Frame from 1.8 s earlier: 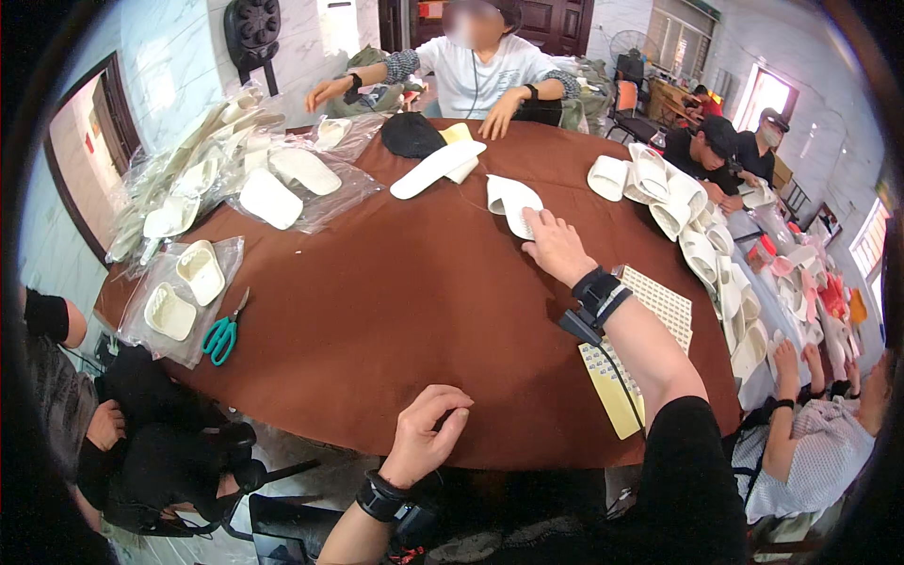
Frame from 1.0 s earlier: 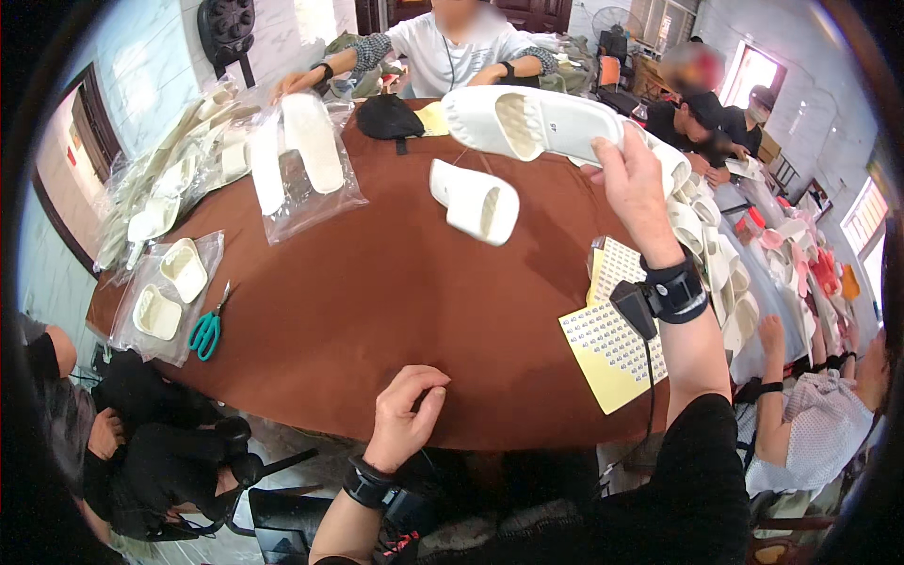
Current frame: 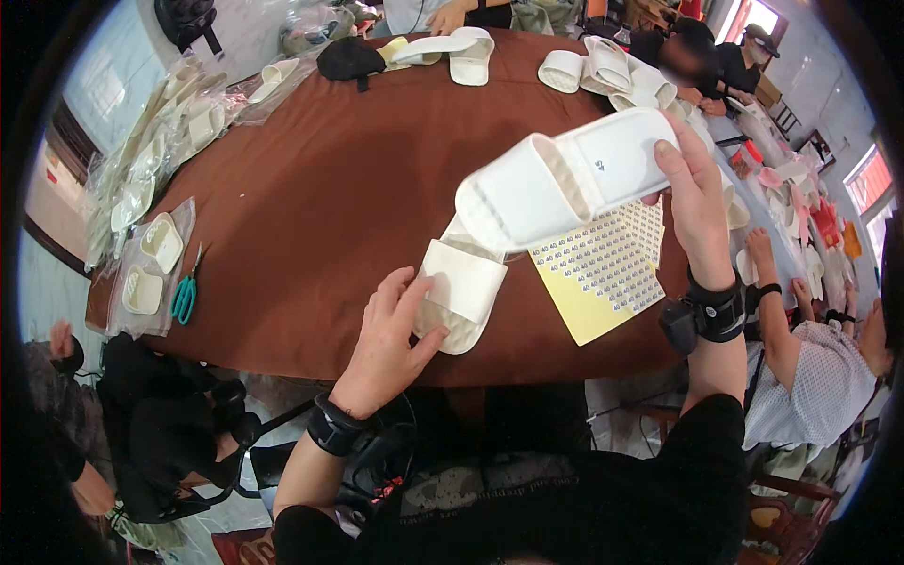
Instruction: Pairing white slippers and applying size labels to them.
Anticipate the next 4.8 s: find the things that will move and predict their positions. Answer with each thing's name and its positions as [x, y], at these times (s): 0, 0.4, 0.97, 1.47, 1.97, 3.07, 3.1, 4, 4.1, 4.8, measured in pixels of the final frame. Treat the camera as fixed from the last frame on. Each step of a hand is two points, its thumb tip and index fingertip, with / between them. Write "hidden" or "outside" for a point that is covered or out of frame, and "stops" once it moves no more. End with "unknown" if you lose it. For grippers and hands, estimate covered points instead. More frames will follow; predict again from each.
white slipper marked 45: [568, 179] [553, 206] [412, 232] [454, 248] [562, 259] [424, 196] [420, 203] [423, 224] [423, 222] [425, 253]
white slipper marked 40: [460, 282] [467, 269] [462, 284] [462, 284] [471, 267] [467, 275] [467, 279] [500, 261] stops
left hand: [435, 330]/[425, 278] [438, 332]/[433, 277] [408, 257]/[398, 228] [442, 269]/[435, 214] [475, 288]/[485, 246] [420, 219]/[444, 199] [421, 218]/[450, 201] [397, 278]/[395, 243] [400, 296]/[397, 258] [442, 339]/[438, 302]
right hand: [655, 146]/[644, 117] [629, 197]/[602, 163] [474, 213]/[433, 175] [540, 257]/[523, 195] [585, 278]/[574, 256] [605, 311]/[604, 278] [603, 310]/[604, 277] [572, 314]/[569, 274] [566, 317]/[561, 278] [522, 288]/[516, 267]

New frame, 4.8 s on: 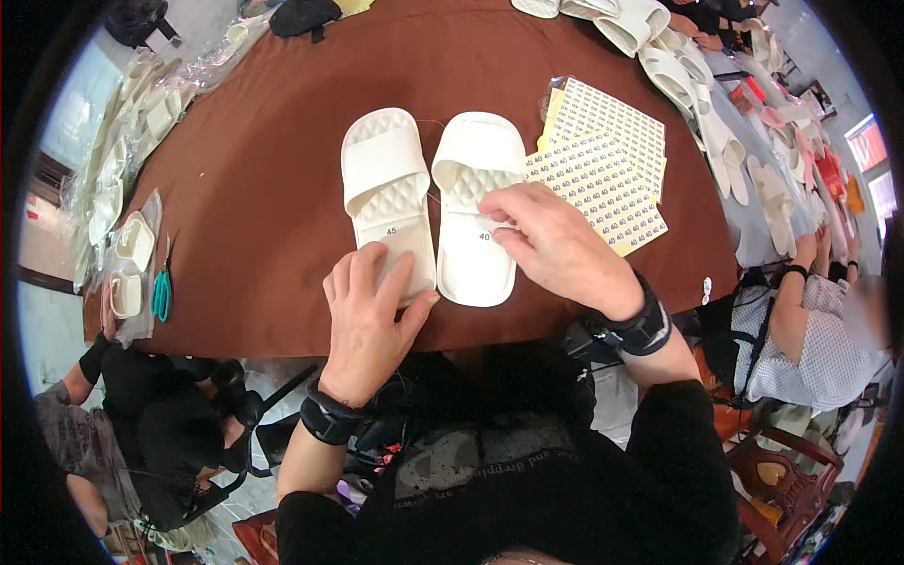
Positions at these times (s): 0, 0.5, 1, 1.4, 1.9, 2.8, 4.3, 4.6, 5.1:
small round size 40 sticker: [484, 236] [484, 238] [483, 238] [482, 237] [521, 239] [589, 245] [577, 257] stops
left hand: [420, 298]/[409, 259] [455, 299]/[464, 268] [456, 301]/[465, 268] [456, 298]/[465, 267] [457, 299]/[466, 268] [450, 298]/[460, 267] [442, 298]/[453, 266] stops
right hand: [504, 234]/[495, 211] [496, 241]/[488, 220] [495, 234]/[484, 213] [498, 233]/[482, 213] [494, 234]/[480, 216] [595, 239]/[587, 221] [631, 242]/[623, 226] [620, 248]/[611, 230] [616, 246]/[608, 227]

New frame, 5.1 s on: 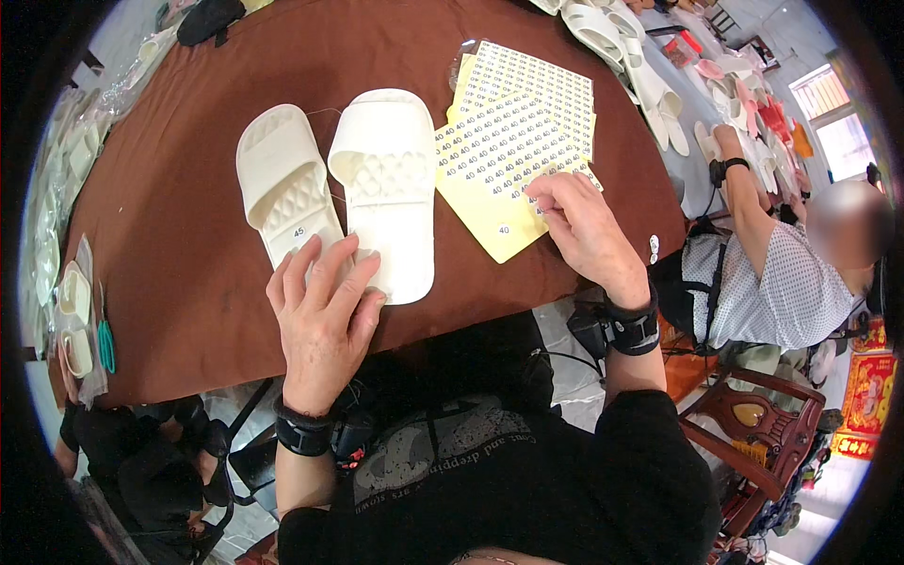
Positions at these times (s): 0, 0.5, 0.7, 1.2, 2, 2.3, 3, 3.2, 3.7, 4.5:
small round size 40 sticker: hidden hidden [537, 209] [550, 215] [407, 231] [407, 230] [401, 223] stops
left hand: [366, 296]/[368, 263] [364, 298]/[366, 262] [363, 297]/[367, 261] [363, 295]/[365, 260] [374, 295]/[376, 260] [375, 296]/[375, 261] [378, 297]/[377, 261] [377, 298]/[377, 253] [398, 281]/[395, 234] [401, 278]/[395, 234]
right hand: [547, 213]/[536, 193] [547, 212]/[535, 195] [545, 208]/[535, 192] [554, 220]/[546, 192] [442, 224]/[410, 198] [437, 217]/[413, 194] [449, 232]/[422, 213] [446, 237]/[421, 216] [442, 246]/[420, 215] [449, 237]/[424, 207]

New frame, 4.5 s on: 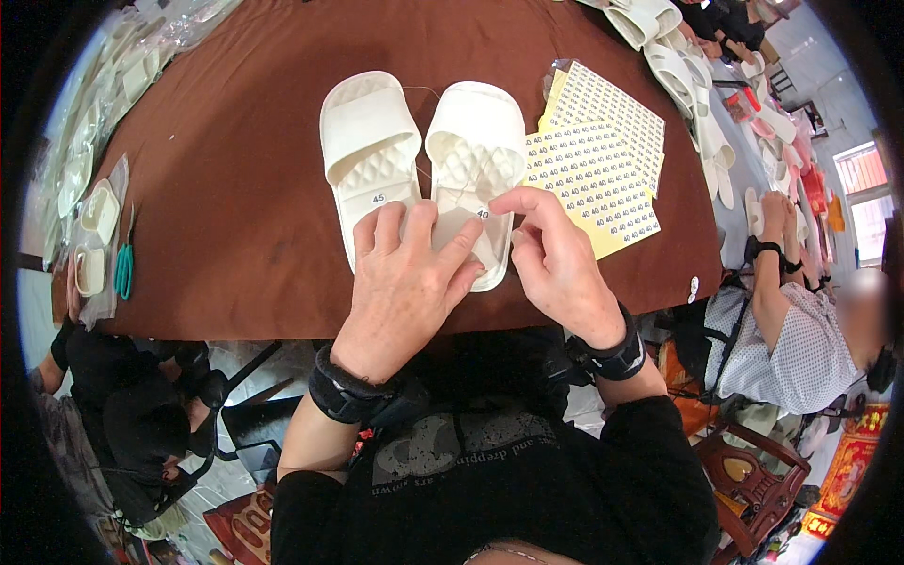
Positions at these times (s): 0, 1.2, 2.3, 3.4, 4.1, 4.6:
white slipper marked 45: [371, 167] [371, 167] [378, 177] [361, 173] [330, 164] [330, 164]
white slipper marked 40: [473, 184] [473, 184] [476, 187] [458, 202] [446, 181] [455, 151]
left hand: [469, 267]/[475, 223] [411, 280]/[419, 237] [361, 258]/[350, 226] [363, 259]/[353, 232] [333, 251]/[319, 218] [344, 254]/[335, 222]
right hand: [522, 237]/[508, 204] [527, 248]/[513, 230] [499, 143]/[485, 100] [452, 155]/[401, 136] [432, 135]/[392, 105] [444, 114]/[407, 72]

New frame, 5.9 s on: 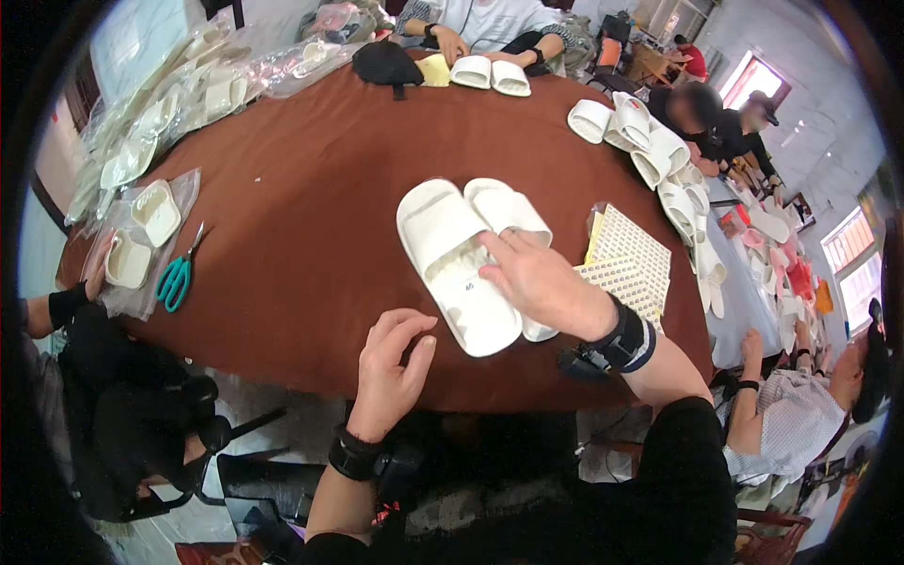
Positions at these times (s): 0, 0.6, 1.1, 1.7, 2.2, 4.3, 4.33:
white slipper marked 45: [456, 267] [465, 281] [466, 308] [458, 332] [453, 337] stops
white slipper marked 40: [514, 247] [516, 233] [510, 251] [501, 268] [508, 288] [517, 303] [517, 303]
left hand: [424, 339]/[427, 322] [413, 343]/[412, 320] [400, 339]/[382, 298] [382, 334]/[363, 291] [386, 332]/[378, 298] [366, 297]/[363, 277] [365, 297]/[362, 277]
right hand: [486, 273]/[486, 243] [497, 294]/[496, 254] [496, 322]/[494, 283] [490, 344]/[493, 316] [501, 343]/[504, 326] [722, 385]/[713, 372] [721, 383]/[712, 371]

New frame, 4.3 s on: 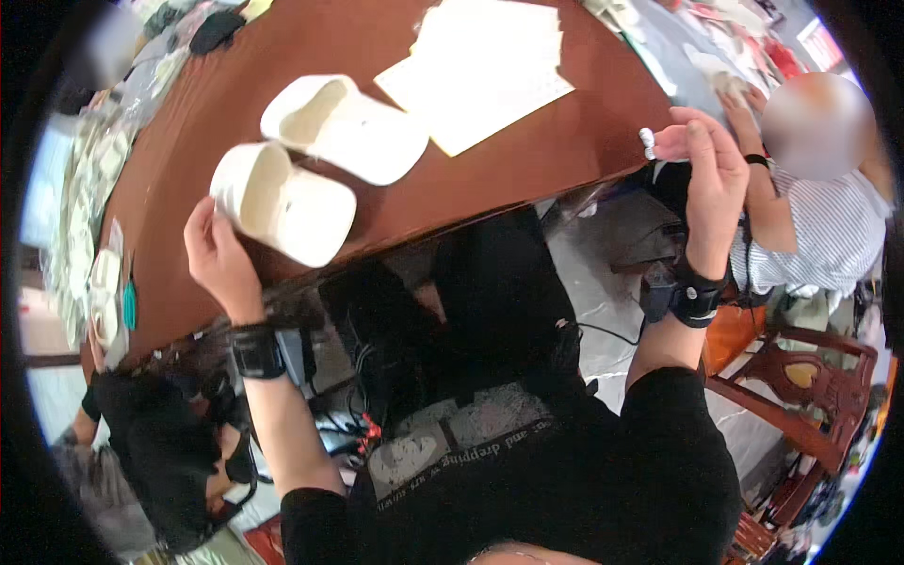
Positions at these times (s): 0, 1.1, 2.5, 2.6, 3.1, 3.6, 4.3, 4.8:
left hand: [217, 212]/[212, 198] [229, 227]/[227, 216] [236, 238]/[234, 223] [236, 237]/[235, 222] [237, 232]/[235, 217] [234, 228]/[232, 215] [234, 219]/[231, 209] [237, 208]/[236, 198]
right hand: [691, 125]/[670, 113] [508, 258]/[504, 236] [470, 290]/[466, 268] [470, 293]/[466, 270] [461, 305]/[452, 281] [456, 311]/[446, 287] [463, 311]/[447, 285] [523, 201]/[483, 171]

